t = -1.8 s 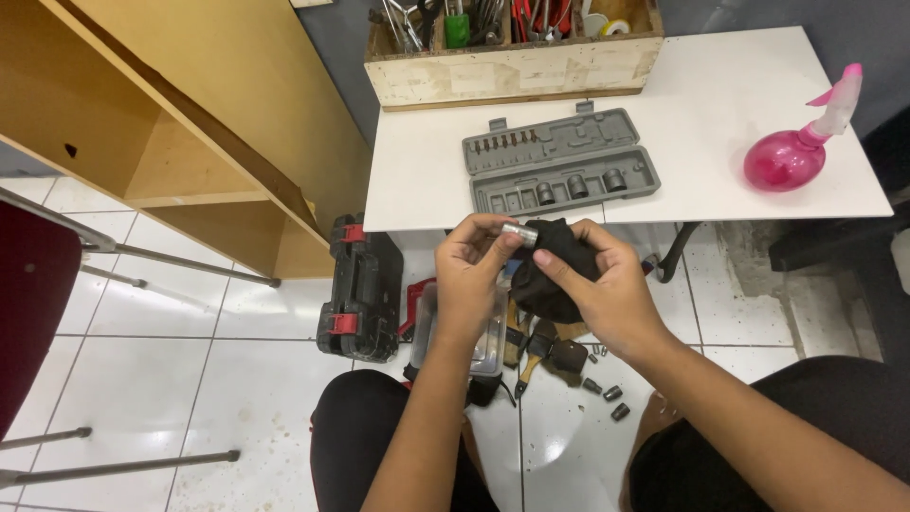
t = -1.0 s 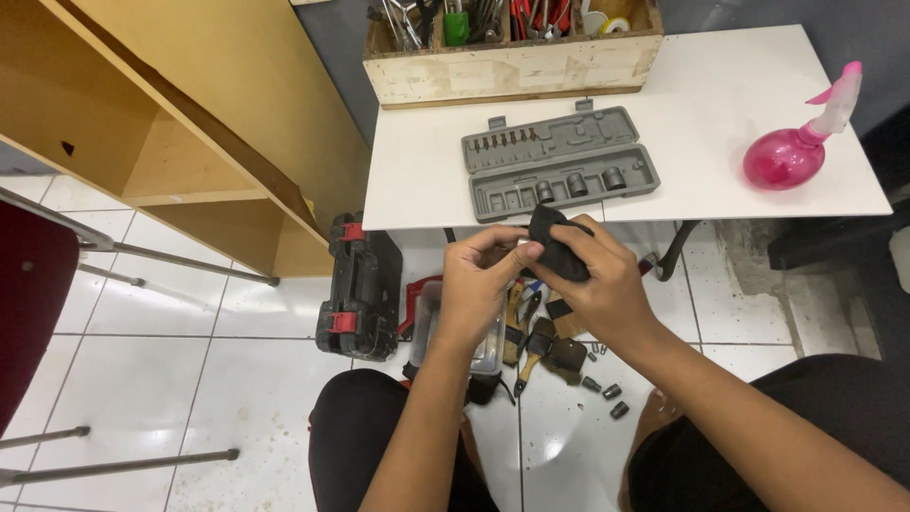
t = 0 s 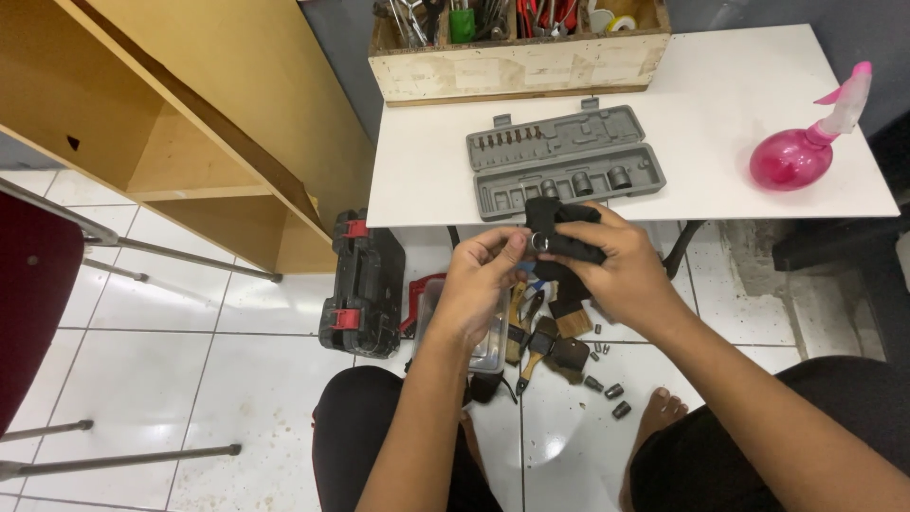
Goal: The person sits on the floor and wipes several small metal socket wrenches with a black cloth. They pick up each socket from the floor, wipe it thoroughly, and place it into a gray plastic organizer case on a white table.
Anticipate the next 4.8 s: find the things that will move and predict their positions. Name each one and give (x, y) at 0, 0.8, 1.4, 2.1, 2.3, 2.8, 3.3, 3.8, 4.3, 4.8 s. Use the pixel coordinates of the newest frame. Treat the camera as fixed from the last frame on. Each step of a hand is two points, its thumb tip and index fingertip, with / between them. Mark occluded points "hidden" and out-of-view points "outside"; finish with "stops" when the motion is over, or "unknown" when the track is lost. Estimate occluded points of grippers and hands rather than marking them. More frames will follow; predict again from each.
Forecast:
black cloth: (560, 235) (534, 229) (516, 239) (515, 288) (497, 307) (488, 319) (502, 303) (504, 302) (498, 307) (502, 297)
silver metal socket: (540, 242) (536, 234) (551, 240) (515, 275) (512, 290) (520, 289) (534, 276) (520, 267) (518, 265) (527, 268)
left hand: (527, 230)/(537, 233) (530, 221)/(543, 227) (485, 214)/(528, 230) (514, 270)/(512, 286) (515, 285)/(510, 300) (525, 298)/(520, 305) (516, 264)/(522, 284) (509, 259)/(516, 276) (522, 265)/(521, 283) (514, 267)/(517, 278)
right hand: (545, 250)/(541, 236) (574, 230)/(566, 206) (547, 246)/(561, 234) (511, 310)/(516, 266) (521, 309)/(507, 275) (514, 312)/(498, 269) (525, 288)/(518, 265) (524, 283)/(521, 252) (520, 288)/(516, 257) (527, 284)/(518, 258)

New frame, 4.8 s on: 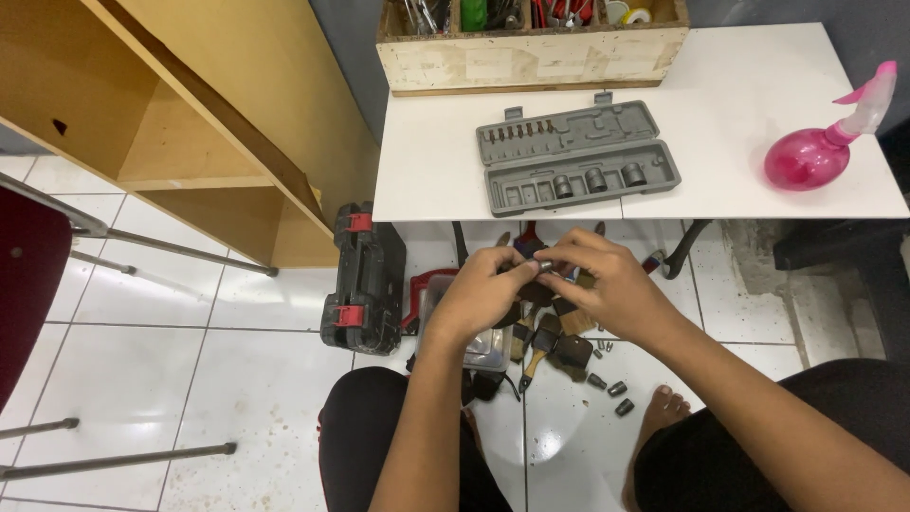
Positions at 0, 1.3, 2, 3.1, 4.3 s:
black cloth: (520, 296) (509, 319) (509, 300) (514, 284) (505, 282)
silver metal socket: (546, 266) (535, 270) (520, 218) (510, 192) (518, 201)
left hand: (534, 265)/(534, 276) (530, 264)/(539, 275) (504, 260)/(512, 283) (501, 249)/(508, 287) (517, 280)/(505, 263)
right hand: (546, 282)/(537, 256) (529, 291)/(537, 259) (527, 234)/(522, 203) (515, 199)/(511, 185) (589, 215)/(577, 222)

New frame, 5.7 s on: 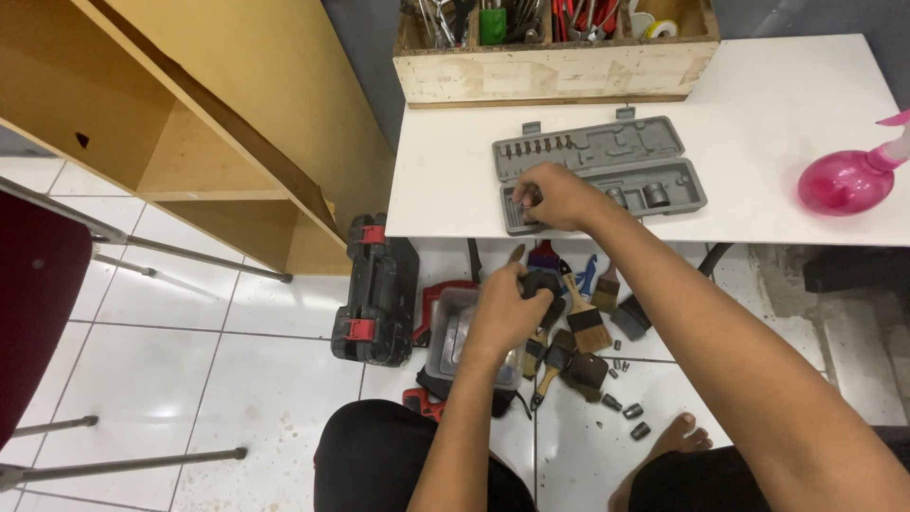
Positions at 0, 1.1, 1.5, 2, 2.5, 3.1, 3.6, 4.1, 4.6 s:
black cloth: (542, 294) (542, 292) (541, 293) (541, 292) (542, 290) (539, 289) (556, 284) (594, 366) (583, 381)
silver metal socket: (633, 411) (633, 411) (633, 411) (633, 411) (633, 411) (633, 411) (633, 411) (633, 411) (627, 384)
left hand: (542, 295)/(533, 282) (540, 294)/(534, 280) (540, 294)/(533, 280) (538, 293)/(531, 281) (538, 293)/(534, 282) (537, 295)/(530, 280) (551, 280)/(550, 283) (589, 379)/(591, 380) (568, 386)/(568, 387)
right hand: (528, 219)/(517, 206) (541, 167)/(530, 163) (522, 210)/(519, 200) (532, 214)/(529, 213) (532, 213)/(534, 216) (537, 206)/(529, 202) (574, 241)/(574, 250) (619, 357)/(621, 362) (627, 413)/(634, 402)

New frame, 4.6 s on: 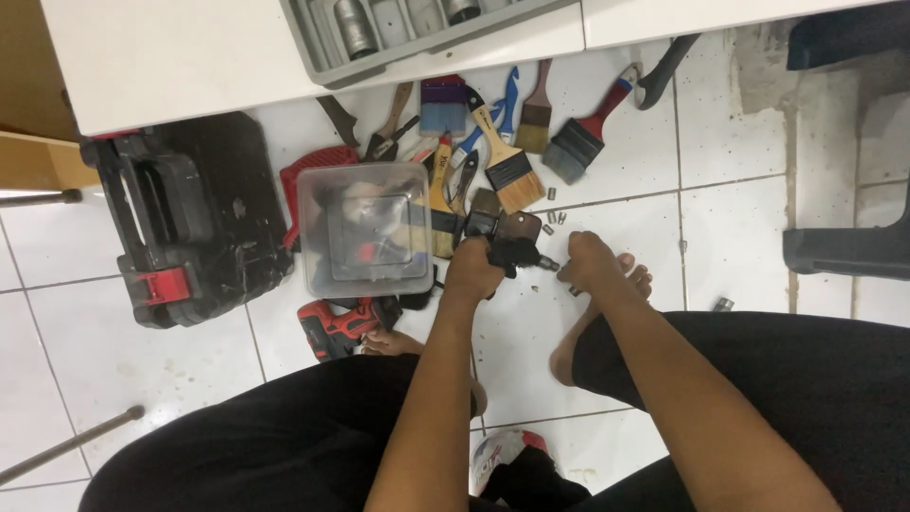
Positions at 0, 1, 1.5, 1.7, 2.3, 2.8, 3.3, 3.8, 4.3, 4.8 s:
black cloth: (513, 255) (483, 225) (612, 471) (580, 427) (622, 509) (610, 461) (587, 291) (652, 39) outside (621, 124)
silver metal socket: (564, 278) (501, 258) hidden hidden hidden hidden hidden hidden hidden hidden
left hand: (496, 266)/(497, 265) (525, 139)/(518, 111) unknown
right hand: (567, 273)/(574, 257) (513, 199)/(463, 153) unknown

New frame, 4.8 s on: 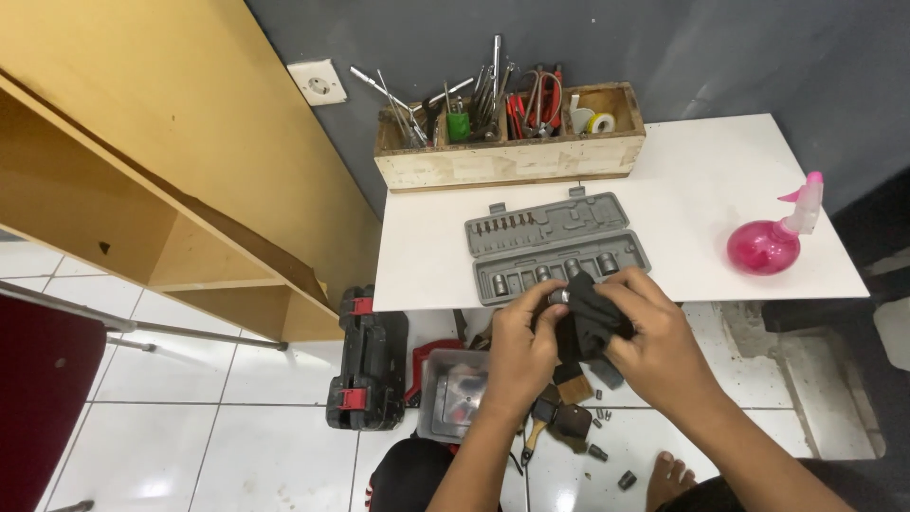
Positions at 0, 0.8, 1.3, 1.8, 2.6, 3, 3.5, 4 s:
black cloth: (593, 316) (602, 323) (578, 327) (619, 345) (657, 351) (631, 333) (604, 330) (572, 342)
silver metal socket: (559, 297) (559, 308) hidden hidden hidden hidden (559, 311) (528, 308)
left hand: (561, 302)/(568, 281) (557, 309)/(575, 303) (573, 315)/(587, 304) (598, 331)/(613, 311) (650, 342)/(660, 331) (617, 335)/(617, 313) (552, 310)/(564, 293) (517, 299)/(537, 288)
right hand: (588, 319)/(587, 299) (591, 304)/(589, 293) (572, 349)/(571, 316) (615, 351)/(620, 323) (642, 344)/(647, 317) (620, 334)/(621, 308) (600, 322)/(602, 304) (573, 340)/(562, 328)

